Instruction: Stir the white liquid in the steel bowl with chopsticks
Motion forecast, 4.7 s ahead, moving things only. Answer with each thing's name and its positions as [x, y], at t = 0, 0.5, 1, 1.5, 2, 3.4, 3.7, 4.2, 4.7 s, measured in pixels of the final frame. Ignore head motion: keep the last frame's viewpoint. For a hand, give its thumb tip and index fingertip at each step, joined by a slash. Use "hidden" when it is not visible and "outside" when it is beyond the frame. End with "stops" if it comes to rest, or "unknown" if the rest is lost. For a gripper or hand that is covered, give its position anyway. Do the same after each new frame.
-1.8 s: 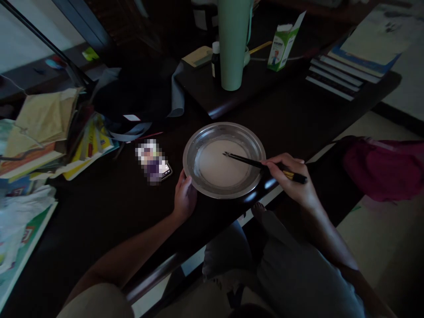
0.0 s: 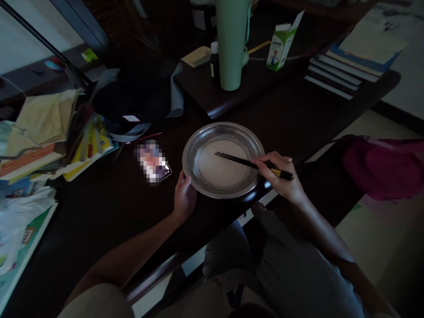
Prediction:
pair of black chopsticks with gold bands: [254, 165] [277, 183] [256, 166] [270, 181] [263, 166] [260, 181] [255, 166] [272, 183] [265, 165]
right hand: [253, 161]/[251, 167] [274, 176]/[270, 183] [257, 161]/[253, 166] [268, 175]/[265, 181] [263, 162]/[260, 166] [258, 176]/[254, 181] [256, 162]/[253, 167] [270, 177]/[266, 182] [265, 160]/[262, 165]

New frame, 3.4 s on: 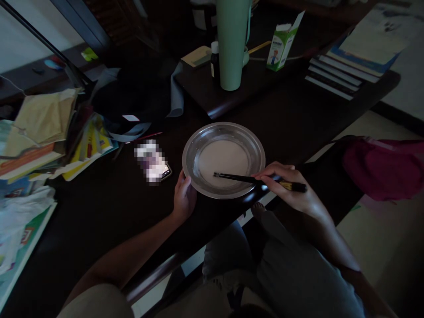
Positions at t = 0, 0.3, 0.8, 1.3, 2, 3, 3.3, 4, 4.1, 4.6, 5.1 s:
pair of black chopsticks with gold bands: [260, 181] [255, 166] [272, 183] [265, 165] [253, 167] [260, 161] [261, 175] [267, 186] [259, 187] [273, 185] [261, 177]
right hand: [258, 176]/[254, 182] [256, 162]/[252, 167] [270, 178]/[266, 183] [265, 161]/[261, 165] [253, 163]/[250, 163] [269, 159]/[275, 158] [297, 169]/[278, 171] [291, 182]/[268, 196] [276, 184]/[261, 198] [294, 176]/[276, 187] [270, 175]/[261, 182]

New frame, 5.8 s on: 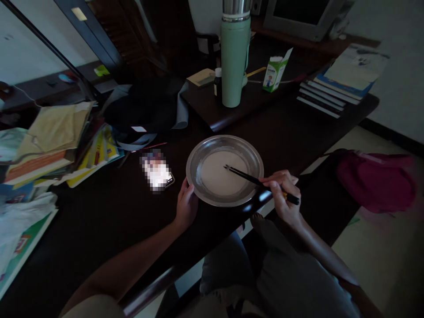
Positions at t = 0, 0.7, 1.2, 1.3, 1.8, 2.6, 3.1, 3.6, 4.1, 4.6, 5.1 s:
pair of black chopsticks with gold bands: [262, 184] [255, 183] [266, 192] [255, 189] [275, 190] [275, 192] [260, 182] [256, 188] [272, 190] [257, 181] [261, 191]
right hand: [268, 182]/[262, 188] [261, 185]/[256, 190] [277, 186]/[267, 195] [262, 187]/[257, 193] [290, 184]/[275, 193] [292, 183]/[276, 195] [268, 180]/[262, 187] [265, 184]/[259, 192] [285, 183]/[272, 194] [263, 181]/[257, 187] [272, 185]/[263, 193]

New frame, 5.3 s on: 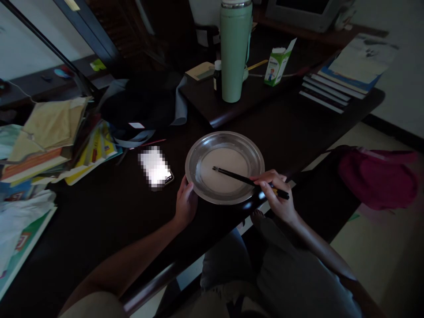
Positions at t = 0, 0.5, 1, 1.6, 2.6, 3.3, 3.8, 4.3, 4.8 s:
pair of black chopsticks with gold bands: [251, 182] [269, 190] [261, 179] [250, 182] [261, 180] [256, 179] [256, 188] [271, 184] [252, 181]
right hand: [261, 181]/[254, 187] [285, 182]/[271, 192] [270, 178]/[263, 184] [259, 181]/[252, 186] [269, 178]/[262, 185] [263, 180]/[257, 185] [266, 183]/[259, 191] [282, 181]/[271, 189] [259, 181]/[254, 186]

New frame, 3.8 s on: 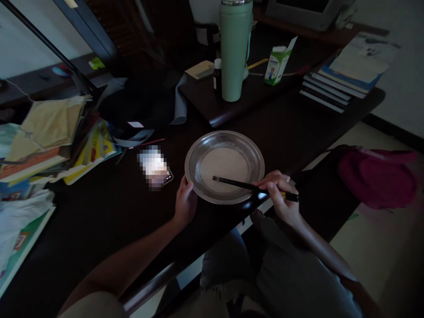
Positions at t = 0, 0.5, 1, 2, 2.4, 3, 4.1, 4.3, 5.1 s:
pair of black chopsticks with gold bands: [256, 188] [271, 184] [252, 181] [267, 184] [252, 186] [266, 192] [262, 181] [274, 191] [265, 190]
right hand: [266, 183]/[259, 191] [282, 180]/[271, 189] [259, 180]/[254, 186] [276, 180]/[267, 188] [260, 185]/[255, 191] [276, 186]/[265, 195] [268, 179]/[260, 185] [288, 183]/[272, 194] [279, 181]/[266, 191]

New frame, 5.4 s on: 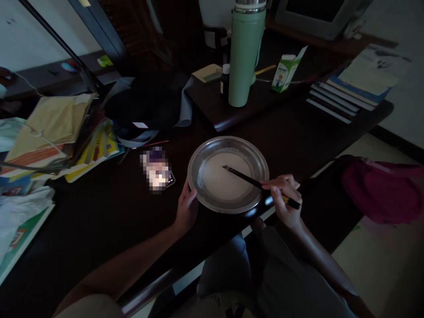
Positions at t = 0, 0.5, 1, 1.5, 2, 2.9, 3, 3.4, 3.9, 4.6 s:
pair of black chopsticks with gold bands: [262, 186] [256, 195] [271, 173] [250, 151] [243, 147] [254, 149] [249, 152] [254, 148] [253, 146] [254, 150]
left hand: [196, 187]/[196, 173] [197, 189]/[197, 170] [194, 187]/[195, 175] [192, 178]/[194, 171] [186, 164]/[192, 164] [179, 164]/[189, 167] stops
right hand: [271, 185]/[261, 190] [264, 196]/[255, 198] [283, 161]/[272, 173] [258, 139]/[253, 151] [248, 131]/[247, 143] [261, 131]/[257, 145] [255, 136]/[253, 149] [260, 131]/[256, 145] [259, 131]/[255, 144] [261, 132]/[258, 147]

